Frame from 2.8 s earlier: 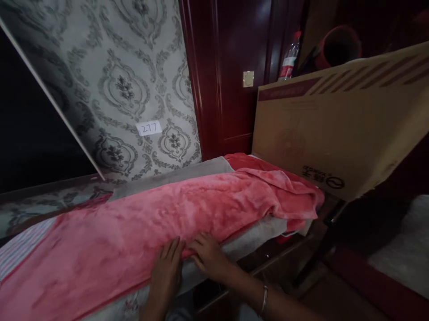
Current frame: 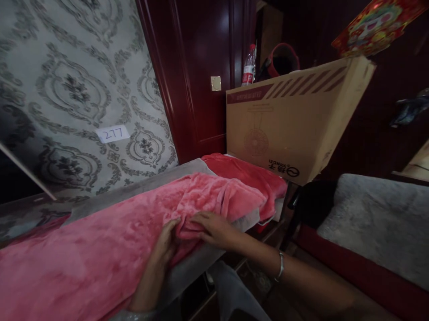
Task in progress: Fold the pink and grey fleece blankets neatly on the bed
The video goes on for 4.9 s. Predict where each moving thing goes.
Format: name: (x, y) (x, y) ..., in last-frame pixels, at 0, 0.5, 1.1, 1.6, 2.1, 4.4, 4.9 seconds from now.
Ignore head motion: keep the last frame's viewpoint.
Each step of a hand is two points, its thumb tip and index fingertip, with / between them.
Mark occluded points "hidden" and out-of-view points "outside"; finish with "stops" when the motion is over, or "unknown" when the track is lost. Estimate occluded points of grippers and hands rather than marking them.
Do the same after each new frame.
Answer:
pink fleece blanket with striped edge: (131, 234) (137, 230) (138, 228) (138, 226) (150, 225) (186, 214) (169, 229)
left hand: (182, 220)/(184, 218) (180, 221)/(174, 212) (171, 225)/(175, 220) (174, 228)/(177, 223) unknown
right hand: (199, 232)/(189, 221) (237, 196)/(231, 187) (256, 183)/(254, 179) (239, 184)/(240, 186) (264, 160)/(266, 161) unknown

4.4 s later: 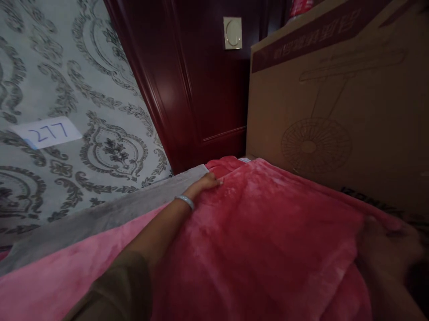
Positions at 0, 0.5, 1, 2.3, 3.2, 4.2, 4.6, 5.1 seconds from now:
pink fleece blanket with striped edge: (178, 254) (147, 283) (132, 316) (169, 274) (156, 263) (154, 248) (152, 256) (157, 250)
left hand: (220, 179)/(215, 183) (202, 180)/(201, 185) (183, 200)/(177, 204) (208, 175)/(205, 177) (292, 288)/(284, 280) (284, 273)/(288, 245) (291, 282)/(302, 260) (245, 234)/(251, 222)

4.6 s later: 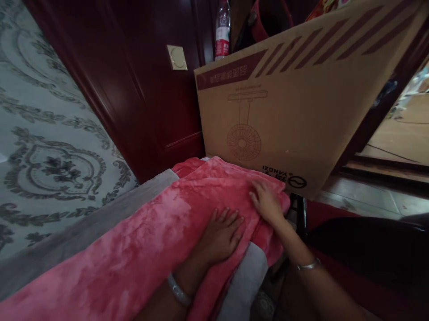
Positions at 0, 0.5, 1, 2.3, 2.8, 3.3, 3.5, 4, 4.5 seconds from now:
pink fleece blanket with striped edge: (131, 263) (132, 264) (134, 278) (86, 317) outside outside outside outside outside
left hand: (240, 235)/(246, 220) (210, 216)/(213, 206) (216, 221)/(217, 207) (228, 233)/(229, 219) outside outside outside outside outside
right hand: (255, 194)/(251, 184) (221, 161)/(217, 156) (213, 158)/(212, 158) (255, 191)/(256, 184) (252, 216)/(249, 206) (234, 306)/(211, 287) (224, 303)/(205, 292) (226, 296)/(206, 281) (234, 300)/(211, 292)

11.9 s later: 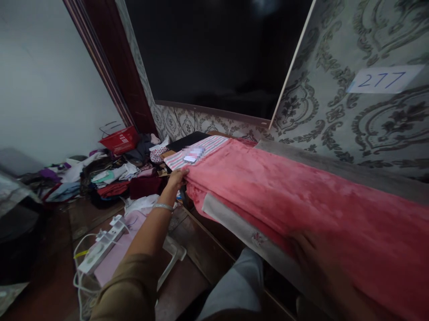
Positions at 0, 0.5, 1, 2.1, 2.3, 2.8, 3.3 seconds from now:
pink fleece blanket with striped edge: (325, 210) (324, 209) hidden (303, 191) (300, 187) (297, 183) (307, 196)
right hand: (296, 240)/(287, 236) (293, 242)/(283, 236) (263, 230)/(256, 208) (251, 147)/(253, 151) (255, 146)/(254, 149) (246, 143)/(246, 145) (266, 146)/(267, 154)

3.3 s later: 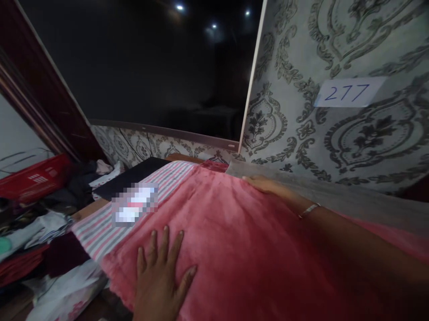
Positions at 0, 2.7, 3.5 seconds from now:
pink fleece blanket with striped edge: (315, 259) (375, 305) (367, 292)
left hand: (187, 262)/(182, 232) (196, 256)/(184, 224) outside
right hand: (240, 177)/(244, 185) outside/(427, 228) unknown

